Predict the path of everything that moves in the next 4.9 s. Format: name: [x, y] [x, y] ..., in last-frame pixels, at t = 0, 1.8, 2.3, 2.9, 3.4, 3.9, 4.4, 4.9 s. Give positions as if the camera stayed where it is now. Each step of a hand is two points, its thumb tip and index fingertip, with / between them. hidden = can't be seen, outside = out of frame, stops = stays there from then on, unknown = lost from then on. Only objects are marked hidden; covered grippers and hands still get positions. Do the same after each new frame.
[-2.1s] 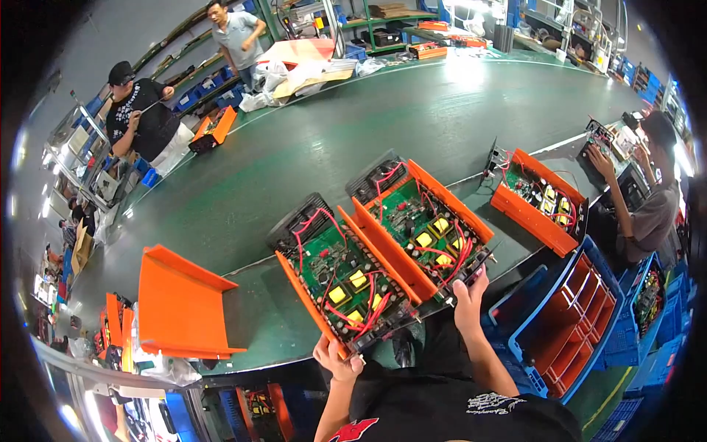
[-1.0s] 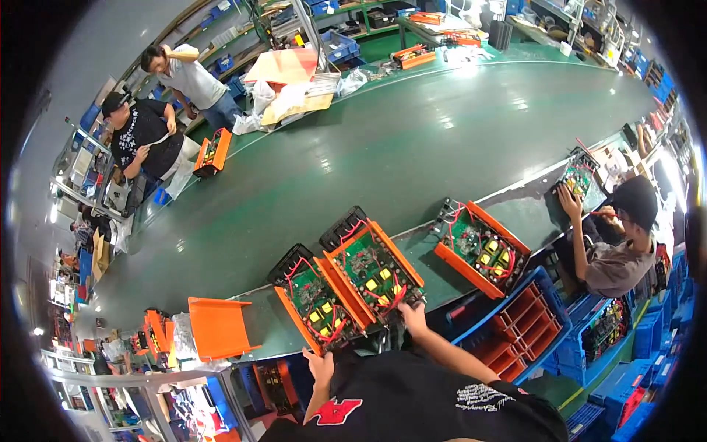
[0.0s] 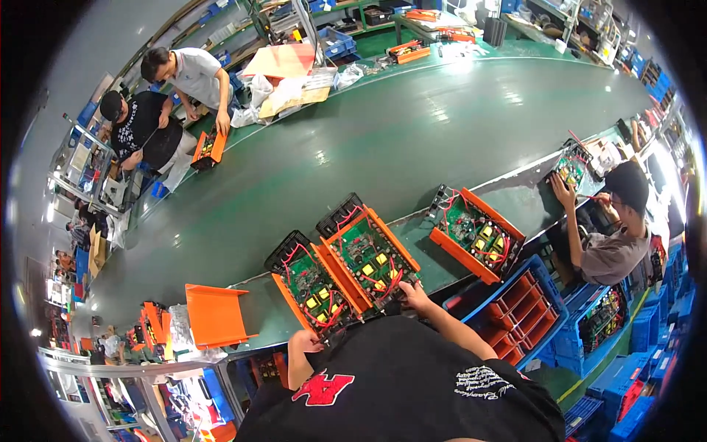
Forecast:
left hand: [322, 344]/[322, 342] [341, 323]/[336, 327] [341, 326]/[340, 332] [328, 334]/[328, 334] [327, 336]/[327, 336] [329, 332]/[331, 335] stops
right hand: [405, 281]/[405, 280] [392, 282]/[391, 283] [396, 295]/[390, 291] [408, 271]/[408, 280] [405, 269]/[407, 283] [412, 265]/[412, 277] stops

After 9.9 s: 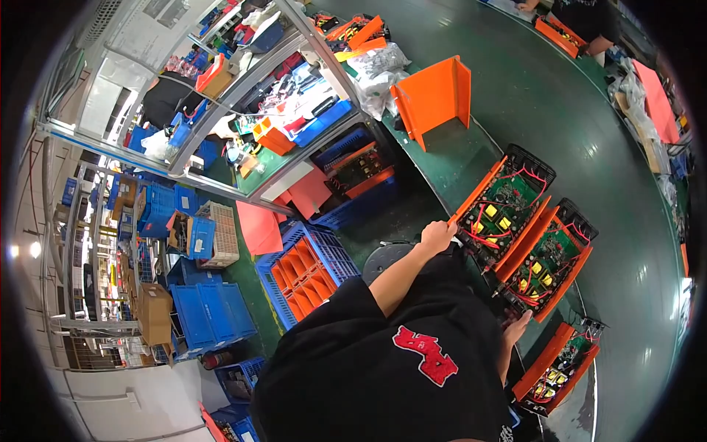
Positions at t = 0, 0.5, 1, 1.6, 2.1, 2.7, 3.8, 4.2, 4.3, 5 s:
right hand: [533, 311]/[515, 310] [532, 311]/[514, 312] [534, 310]/[517, 308] [526, 310]/[508, 309] [524, 306]/[506, 304] [526, 301]/[518, 299] [523, 302]/[515, 300] [522, 302]/[512, 300] stops

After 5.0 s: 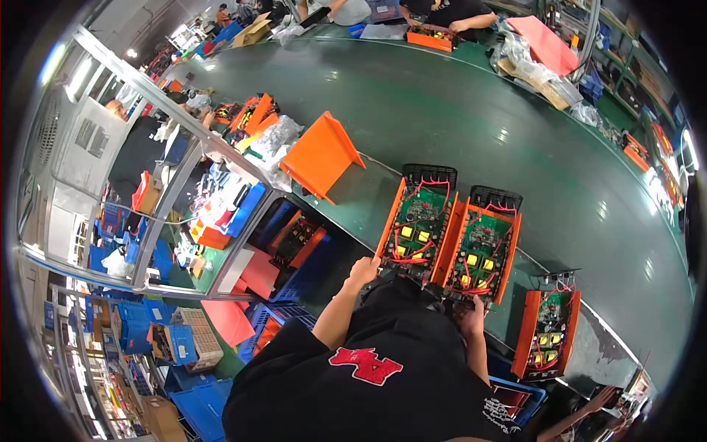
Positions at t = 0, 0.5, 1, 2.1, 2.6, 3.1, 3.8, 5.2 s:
left hand: [380, 257]/[376, 267] [383, 258]/[379, 266] [380, 255]/[377, 269] [377, 258]/[375, 271] [377, 256]/[374, 268] [373, 254]/[366, 266] [373, 237]/[368, 239] [386, 285]/[388, 286]
right hand: [479, 295]/[466, 295] [482, 295]/[466, 296] [482, 296]/[467, 296] [481, 297]/[465, 298] [481, 295]/[467, 295] [468, 289]/[457, 287] [475, 323]/[464, 323] [443, 424]/[446, 427]

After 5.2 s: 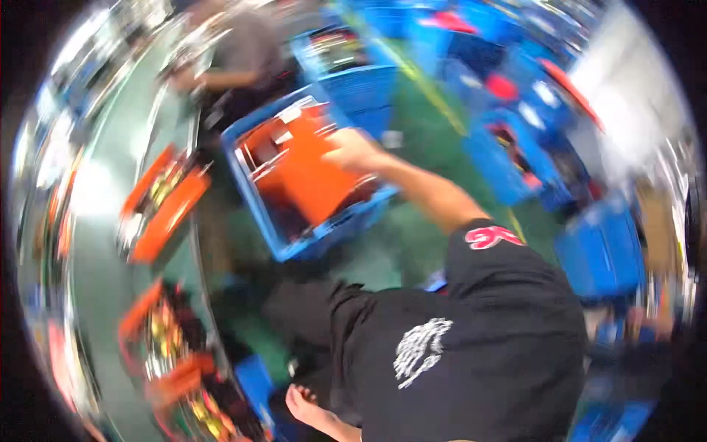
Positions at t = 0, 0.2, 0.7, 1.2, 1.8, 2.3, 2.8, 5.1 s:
orange ribbed U-shaped metal cover: [316, 171] [350, 137] [439, 207] [421, 288] [420, 201] [394, 236] [234, 257] [187, 419]
left hand: [293, 389]/[295, 384] [297, 325]/[300, 320] [315, 263]/[324, 264] [348, 283]/[365, 266] [356, 222]/[365, 215] [325, 248]/[328, 244] [228, 325]/[212, 323] outside
right hand: [332, 159]/[335, 153] [368, 146]/[374, 146] [465, 241]/[474, 242] [452, 320]/[457, 317] [463, 295]/[483, 256] [470, 262]/[465, 261] [347, 218]/[336, 198] [185, 334]/[172, 331]

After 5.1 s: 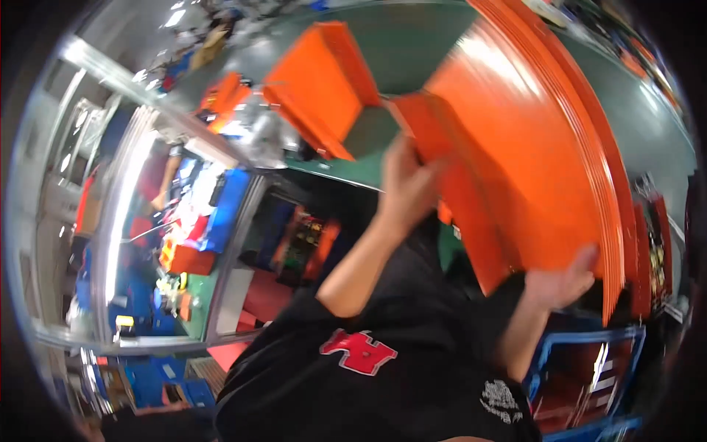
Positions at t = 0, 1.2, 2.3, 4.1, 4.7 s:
orange ribbed U-shaped metal cover: [525, 166] [409, 124] [382, 99] [382, 85] [345, 83]
left hand: [454, 164]/[448, 138] [375, 142]/[332, 122] [399, 139]/[339, 116] [335, 103]/[283, 85] [347, 99]/[281, 92]
right hand: [593, 255]/[595, 227] [497, 163]/[468, 148] [431, 63]/[434, 61] [395, 45]/[398, 50] [336, 42]/[348, 64]

